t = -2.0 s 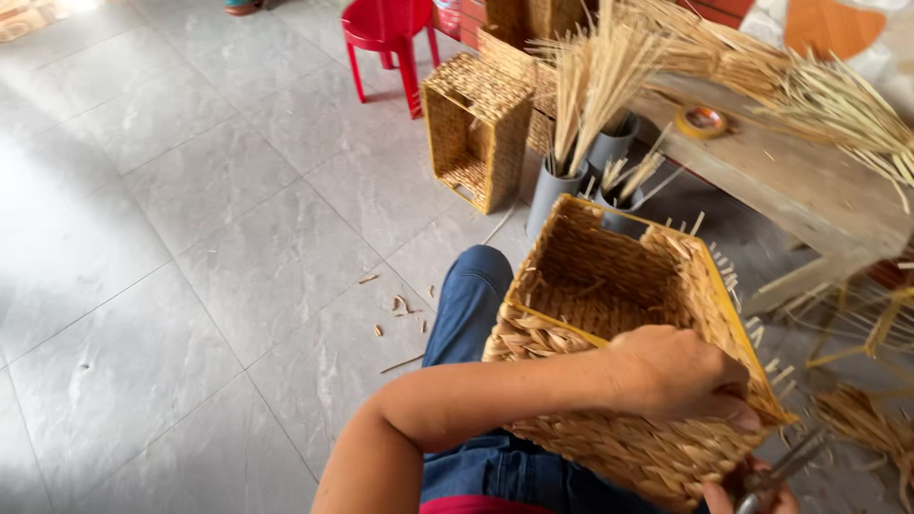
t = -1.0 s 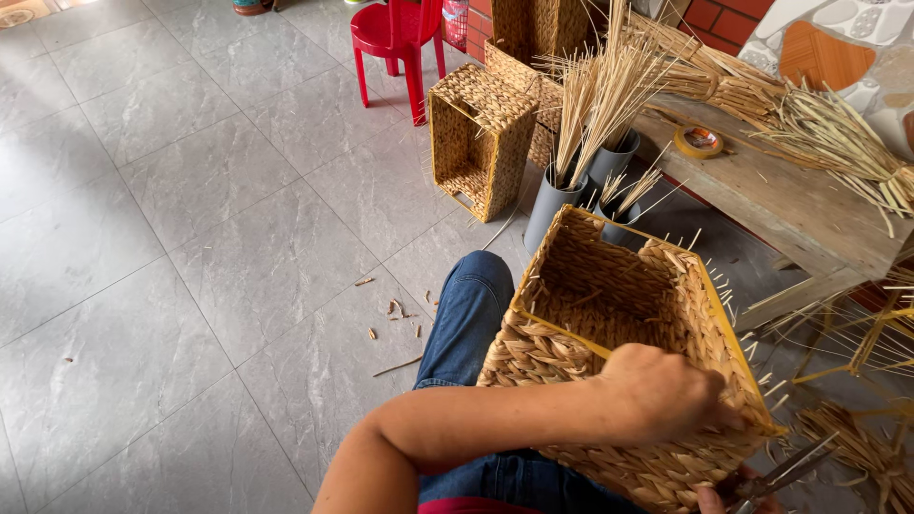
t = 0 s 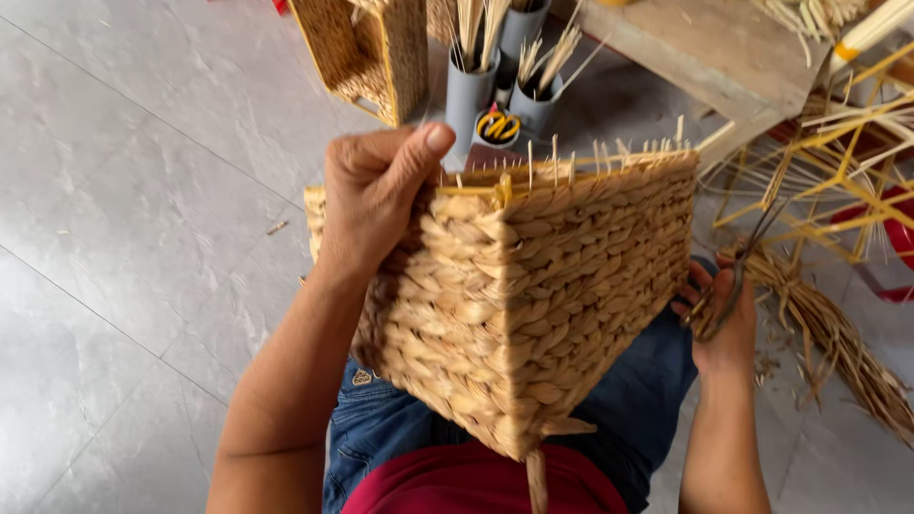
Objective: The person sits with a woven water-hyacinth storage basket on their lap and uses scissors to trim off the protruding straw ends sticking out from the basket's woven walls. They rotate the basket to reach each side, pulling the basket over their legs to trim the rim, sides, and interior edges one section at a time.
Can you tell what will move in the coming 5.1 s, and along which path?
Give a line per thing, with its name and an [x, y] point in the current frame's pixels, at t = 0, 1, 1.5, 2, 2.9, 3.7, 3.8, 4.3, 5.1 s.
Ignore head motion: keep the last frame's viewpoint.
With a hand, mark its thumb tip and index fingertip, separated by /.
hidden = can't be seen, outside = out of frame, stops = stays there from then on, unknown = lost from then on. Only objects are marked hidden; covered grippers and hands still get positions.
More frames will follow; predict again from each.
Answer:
woven water-hyacinth basket with yellow rim: [514, 286] [588, 197] [540, 172] [519, 174] [530, 185] [566, 181] [566, 181] [567, 209] [556, 236]
large metal scissors: [735, 271] [748, 298] [650, 238] [450, 226] [478, 249] [542, 277] [639, 248] [767, 251] [736, 307]
left hand: [438, 134]/[427, 192] [395, 102]/[401, 100] [398, 229]/[398, 201] [362, 209]/[365, 193] [376, 252]/[370, 248] [301, 209]/[282, 174] [321, 192]/[282, 145] [451, 151]/[436, 119] [429, 176]/[415, 144]
right hand: [730, 274]/[719, 263] [722, 273]/[738, 261] [617, 256]/[641, 221] [478, 260]/[446, 202] [508, 281]/[472, 223] [544, 296]/[537, 235] [627, 247]/[639, 205] [740, 263]/[758, 250] [705, 323]/[741, 307]

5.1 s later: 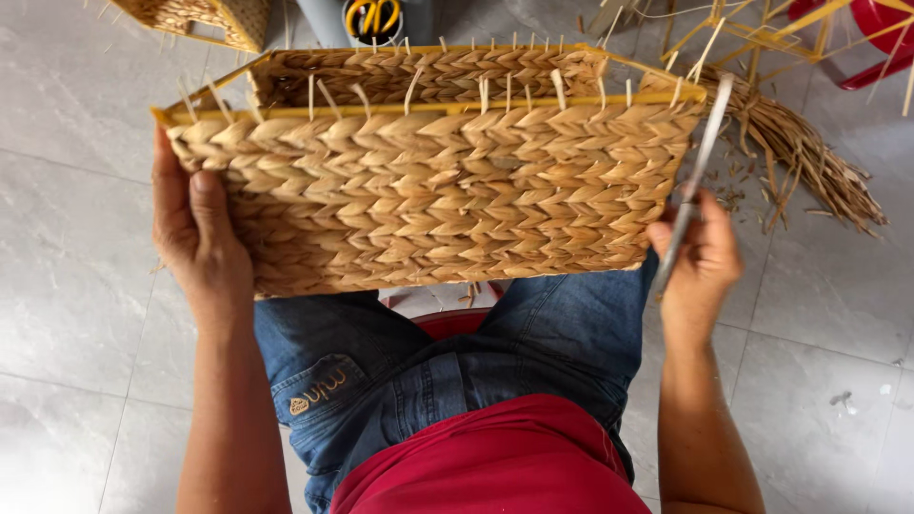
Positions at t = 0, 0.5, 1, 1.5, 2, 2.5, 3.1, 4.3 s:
woven water-hyacinth basket with yellow rim: [443, 178] [441, 168] [446, 170] [446, 166] [454, 171] [445, 167] [447, 172] [459, 188]
large metal scissors: [690, 193] [568, 211] [559, 203] [582, 205] [529, 196] [570, 200] [589, 259] [607, 350]
left hand: [204, 173]/[159, 127] [433, 184]/[425, 161] [456, 169]/[447, 162] [443, 178]/[433, 167] [422, 179]/[414, 177] [403, 182]/[397, 171] [489, 257]/[479, 247] [369, 368]/[367, 357]
right hand: [657, 223]/[696, 190] [582, 254]/[582, 191] [590, 250]/[566, 184] [589, 254]/[594, 182] [563, 227]/[527, 177] [582, 243]/[580, 181] [619, 295]/[596, 239] [601, 368]/[589, 327]

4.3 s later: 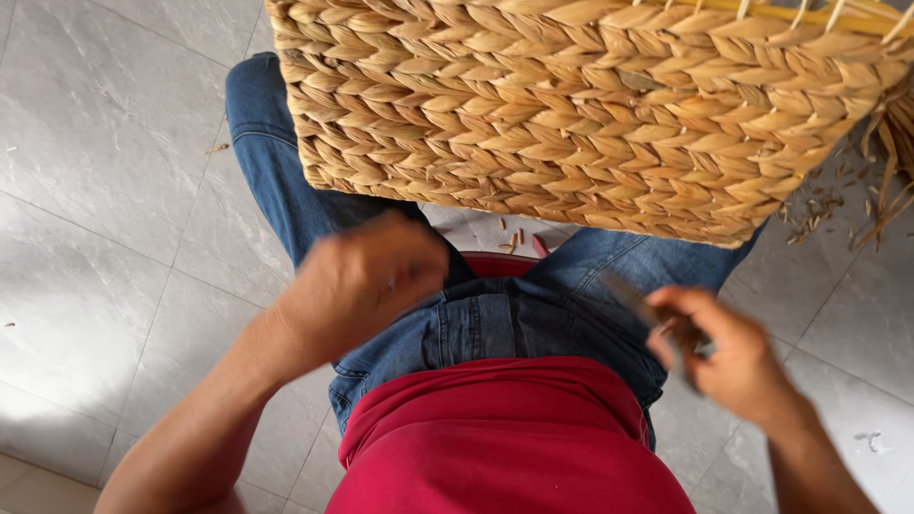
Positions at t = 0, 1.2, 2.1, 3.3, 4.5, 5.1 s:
woven water-hyacinth basket with yellow rim: [578, 107] [567, 117] [574, 76] [556, 69] stops
large metal scissors: [668, 326] [653, 277] [578, 218] [574, 226] [604, 226] outside
left hand: [433, 280]/[434, 269] [487, 215]/[448, 200] [460, 183]/[450, 181] unknown
right hand: [655, 342]/[655, 298] [641, 296]/[670, 255] [615, 246]/[574, 188] [582, 250]/[579, 200] [599, 251]/[608, 199] [868, 195]/outside

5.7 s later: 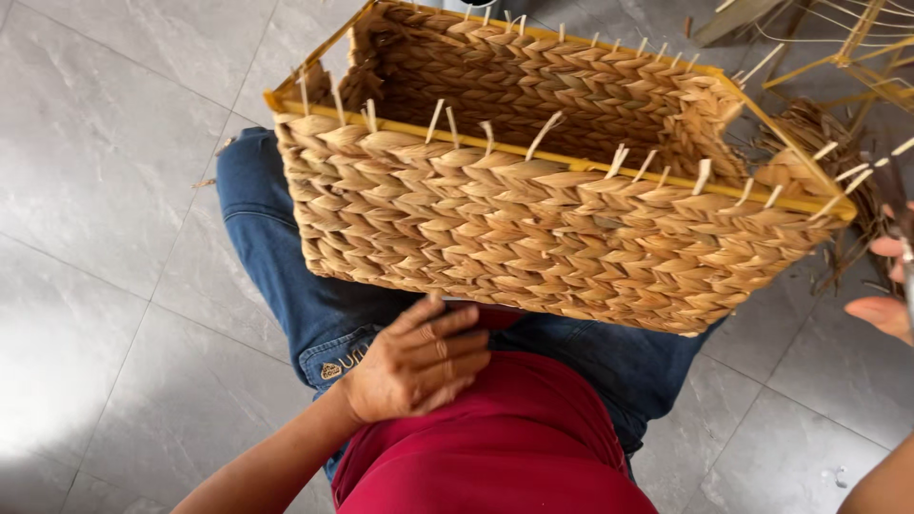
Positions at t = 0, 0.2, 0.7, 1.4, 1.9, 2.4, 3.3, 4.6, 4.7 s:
woven water-hyacinth basket with yellow rim: [543, 178] [543, 178] [524, 187] [521, 187] [513, 191] [518, 188] [527, 195] stops
large metal scissors: [904, 243] [909, 246] [898, 271] [825, 249] [803, 232] [808, 240] [814, 285] [844, 275] [859, 268]
left hand: [464, 375]/[483, 355] [448, 367]/[456, 348] [671, 216]/[701, 156] [739, 184]/[751, 169] [743, 185]/[737, 168] [749, 184]/[742, 166] outside outside [638, 494]/[671, 483]
right hand: [819, 293]/[854, 234] [836, 299]/[863, 235] [879, 364]/[905, 251] [810, 339]/[831, 231] [792, 318]/[804, 218] [791, 307]/[814, 216] [784, 345]/[830, 263] [801, 340]/[866, 257] [809, 343]/[870, 246]

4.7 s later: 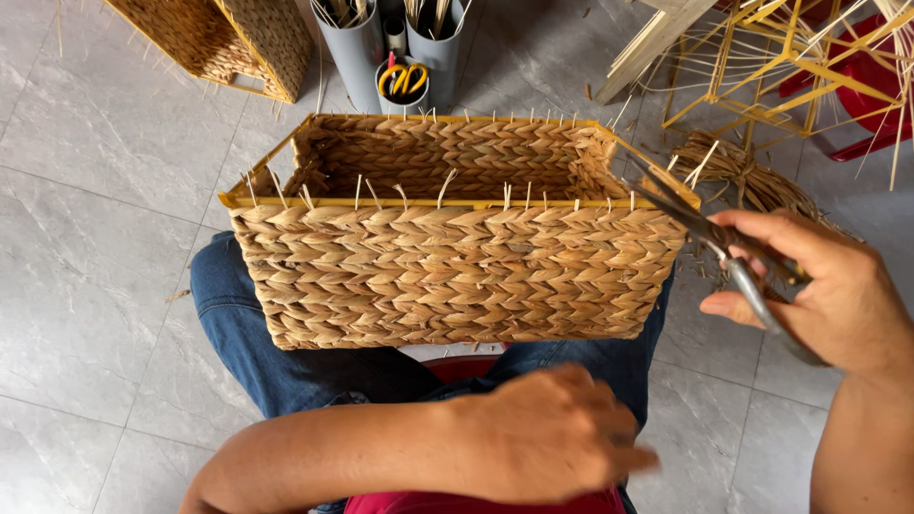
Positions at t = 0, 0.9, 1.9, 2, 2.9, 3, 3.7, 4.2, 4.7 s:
woven water-hyacinth basket with yellow rim: [457, 236] [442, 229] [443, 227] stops
large metal scissors: [717, 238] [618, 209] [606, 205] [608, 206] [616, 176] [613, 168] [512, 187] [507, 183] [483, 183]
left hand: [598, 473]/[625, 456] [500, 316]/[514, 275] [492, 309]/[504, 266] [491, 306]/[504, 264] [479, 305]/[492, 262] [459, 303]/[474, 259] [444, 290]/[448, 251] [441, 290]/[443, 249] [428, 283]/[429, 241]
right hand: [705, 307]/[718, 219] [633, 282]/[630, 201] [627, 264]/[607, 191] [630, 259]/[613, 195] [638, 249]/[616, 170] [635, 250]/[604, 163] [537, 262]/[500, 175] [532, 237]/[500, 169] [517, 248]/[477, 173]

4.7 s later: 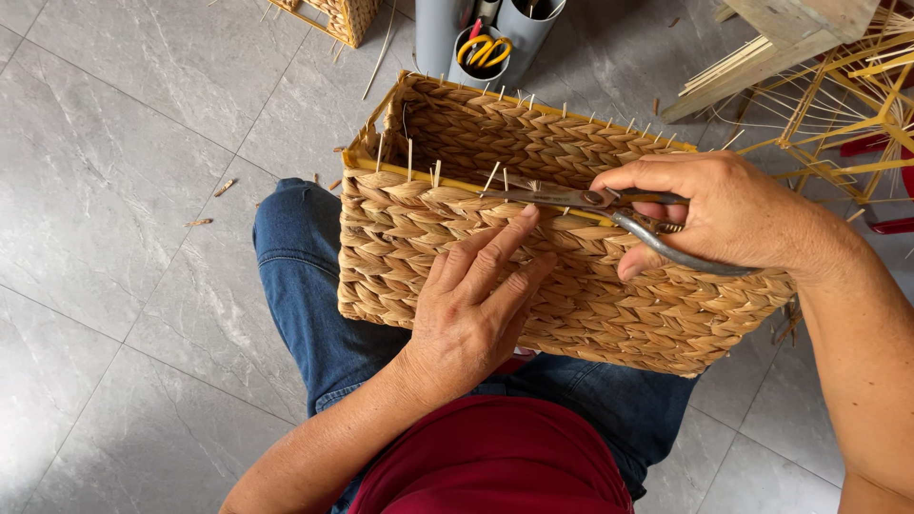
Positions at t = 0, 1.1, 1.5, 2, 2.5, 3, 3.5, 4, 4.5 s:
woven water-hyacinth basket with yellow rim: [553, 231] [543, 232] [535, 231] [524, 228] [524, 232] [535, 234] [552, 230] [565, 224] [583, 236]
large metal scissors: [603, 201] [574, 188] [549, 171] [515, 171] [473, 158] [533, 125] [494, 310] [468, 267] [553, 321]
left hand: [528, 293]/[550, 255] [488, 288]/[508, 245] [444, 256]/[454, 220] [442, 260]/[451, 224] [443, 262]/[453, 229] [407, 245]/[410, 214] [400, 175]/[412, 146] [438, 165]/[412, 148] [518, 190]/[527, 145]
right hand: [624, 277]/[596, 188] [586, 246]/[576, 176] [567, 255]/[544, 160] [522, 230]/[511, 155] [485, 229]/[475, 146] [513, 201]/[515, 115] [514, 302]/[490, 267] [474, 300]/[470, 239] [553, 325]/[562, 284]

